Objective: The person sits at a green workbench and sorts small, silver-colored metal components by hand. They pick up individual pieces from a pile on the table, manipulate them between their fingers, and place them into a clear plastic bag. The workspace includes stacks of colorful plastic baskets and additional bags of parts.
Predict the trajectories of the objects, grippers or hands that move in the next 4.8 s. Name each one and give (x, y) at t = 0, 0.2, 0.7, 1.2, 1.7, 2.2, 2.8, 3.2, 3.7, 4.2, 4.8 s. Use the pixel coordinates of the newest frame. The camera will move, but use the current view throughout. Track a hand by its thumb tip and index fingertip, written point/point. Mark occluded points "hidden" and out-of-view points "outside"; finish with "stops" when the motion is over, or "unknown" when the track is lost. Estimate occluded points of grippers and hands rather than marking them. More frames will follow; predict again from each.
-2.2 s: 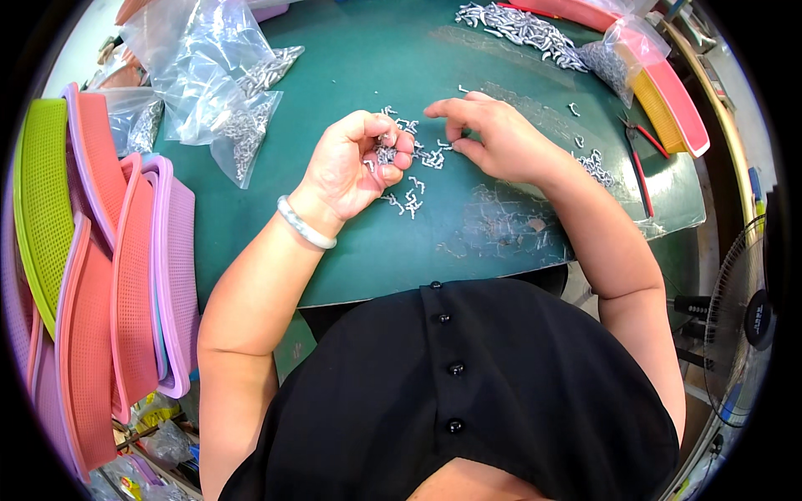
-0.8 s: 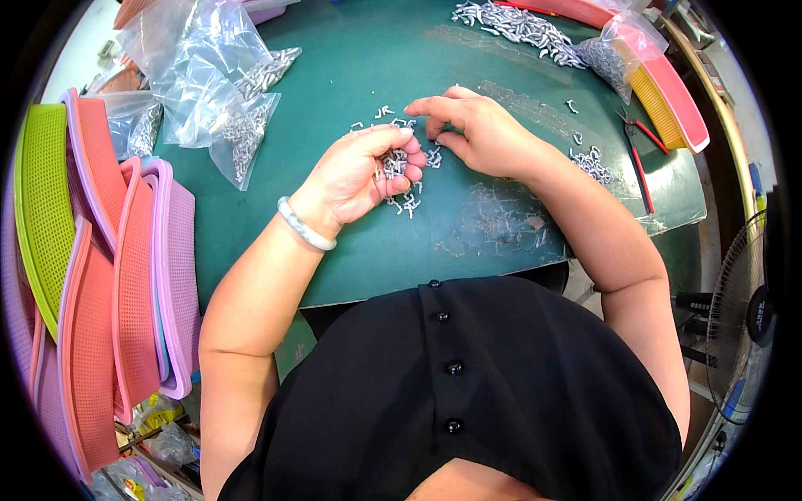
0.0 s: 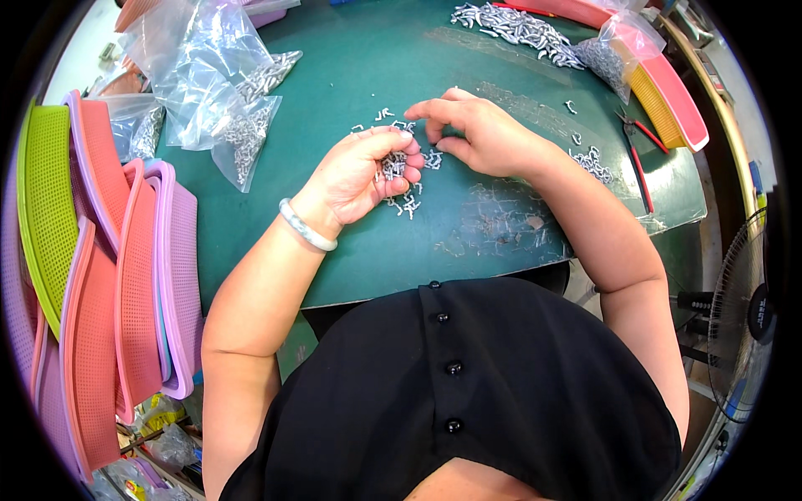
left hand: (405, 135)/(413, 146) (405, 135)/(413, 146) (418, 143)/(434, 147) (415, 141)/(429, 143) (394, 129)/(409, 137) (419, 141)/(429, 154) (404, 136)/(416, 145) (396, 129)/(409, 142) (403, 140)/(415, 144) (408, 138)/(419, 146) (400, 131)/(412, 141)
right hand: (448, 140)/(412, 115) (447, 143)/(412, 115) (440, 142)/(412, 84) (443, 137)/(421, 74) (447, 145)/(405, 110) (433, 140)/(408, 92) (447, 151)/(410, 120) (451, 155)/(411, 122) (447, 145)/(414, 111) (447, 142)/(417, 104) (436, 155)/(404, 114)

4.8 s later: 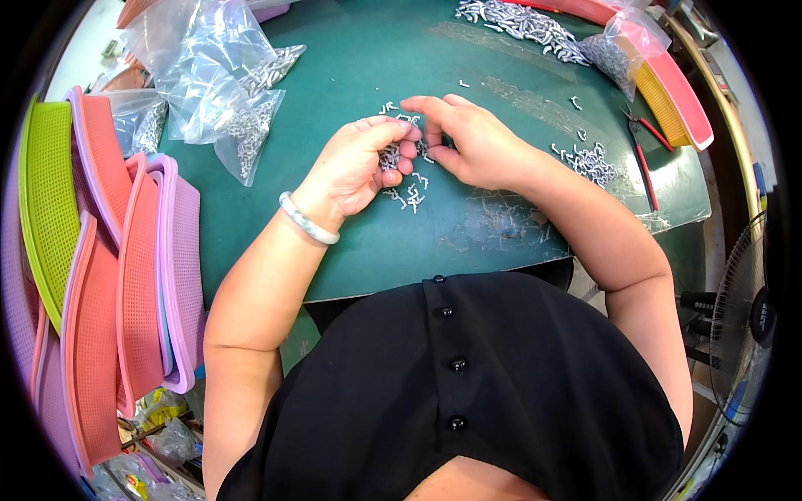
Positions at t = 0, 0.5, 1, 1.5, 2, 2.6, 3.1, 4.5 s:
handful of small silver metal hooks: (388, 157) (397, 165) (398, 162) (394, 155) (401, 167) stops
left hand: (404, 124)/(417, 135) (415, 132)/(424, 144) (414, 133)/(420, 138) (400, 134)/(413, 131) (418, 140)/(430, 148) (422, 138)/(431, 148) (408, 135)/(417, 135) (415, 133)/(429, 144)
right hand: (440, 149)/(408, 107) (444, 139)/(414, 84) (447, 129)/(420, 85) (456, 146)/(426, 113) (458, 133)/(430, 80) (453, 148)/(421, 106) (455, 139)/(423, 107) (444, 137)/(416, 85)

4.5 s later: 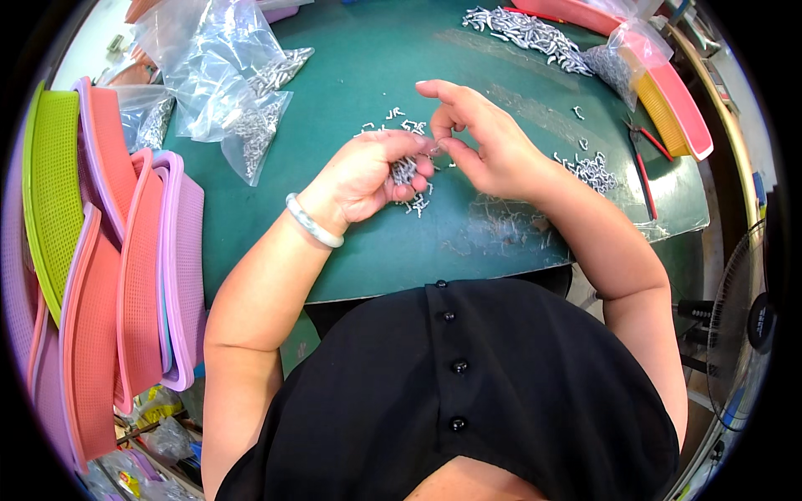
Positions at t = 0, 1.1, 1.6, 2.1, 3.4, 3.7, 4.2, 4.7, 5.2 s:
handful of small silver metal hooks: (402, 170) (398, 155) (412, 176) (395, 154) (382, 151) (389, 157) (405, 166) (389, 145) (391, 156)
left hand: (421, 139)/(434, 150) (402, 126)/(410, 132) (429, 146)/(444, 159) (402, 130)/(410, 133) (397, 121)/(409, 128) (405, 129)/(417, 136) (432, 142)/(430, 139) (398, 118)/(402, 121) (406, 133)/(417, 135)
right hand: (449, 143)/(424, 92) (459, 161)/(428, 131) (456, 148)/(427, 94) (447, 159)/(422, 116) (462, 139)/(433, 104) (459, 142)/(431, 111) (441, 140)/(431, 103) (436, 147)/(418, 106) (445, 139)/(425, 95)

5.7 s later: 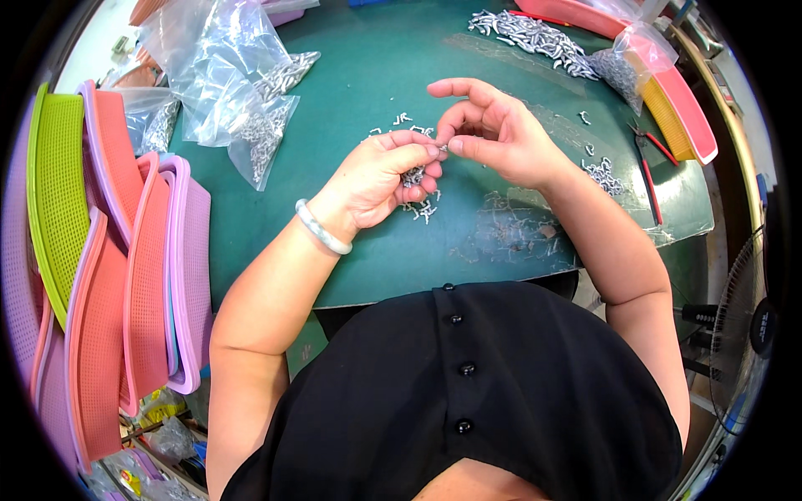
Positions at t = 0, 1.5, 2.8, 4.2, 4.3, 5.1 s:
handful of small silver metal hooks: (412, 177) (196, 82) hidden hidden hidden hidden
left hand: (433, 148)/(438, 150) (200, 58)/(204, 59) (240, 85)/(234, 89) (237, 79)/(235, 84) (236, 80)/(235, 84) (224, 54)/(236, 73)
right hand: (452, 149)/(431, 93) (670, 460)/(699, 405) (596, 345)/(607, 299) (600, 323)/(604, 294) (600, 322)/(604, 293) (599, 309)/(597, 289)

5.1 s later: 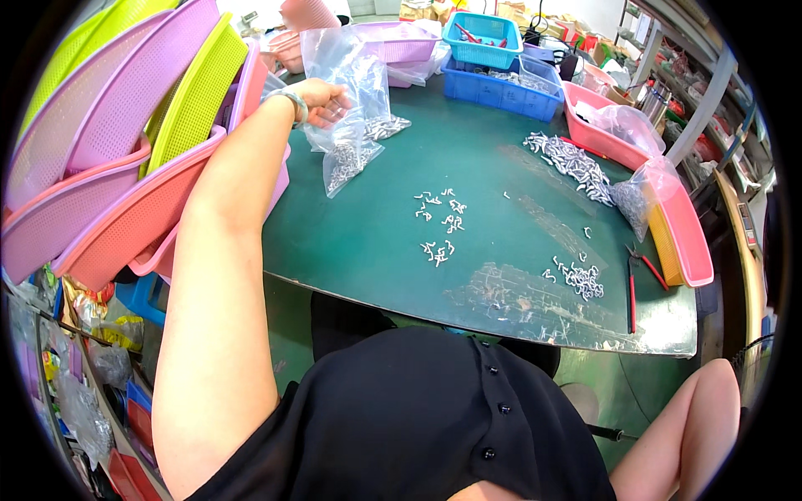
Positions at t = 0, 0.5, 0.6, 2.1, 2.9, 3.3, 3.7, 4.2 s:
left hand: (349, 88)/(349, 107) (352, 95)/(346, 111) (353, 96)/(347, 111) (373, 111)/(360, 99) (429, 197)/(436, 199) (436, 203)/(445, 201) (423, 203)/(436, 207) (424, 195)/(437, 200)
right hand: (536, 326)/(538, 316) (539, 328)/(539, 321) (541, 330)/(540, 322) outside/(648, 497) (464, 203)/(449, 200) (475, 212)/(464, 210) (468, 202)/(459, 200) (465, 196)/(448, 183)

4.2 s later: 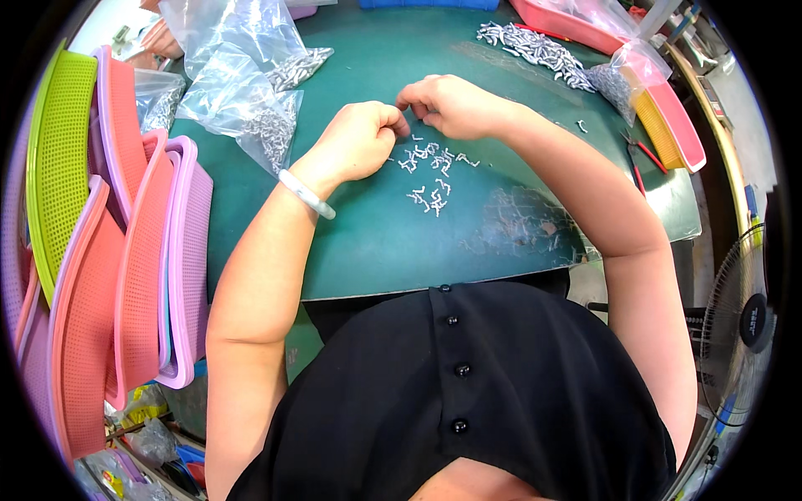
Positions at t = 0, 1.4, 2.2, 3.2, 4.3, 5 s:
left hand: (383, 131)/(400, 131) (430, 130)/(439, 142) (428, 130)/(437, 138) (431, 127)/(430, 135) (415, 115)/(424, 123) (410, 110)/(411, 116)
right hand: (431, 115)/(405, 106) (459, 131)/(440, 90) (456, 132)/(438, 89) (461, 116)/(446, 85) (450, 122)/(430, 101) (450, 123)/(429, 102)

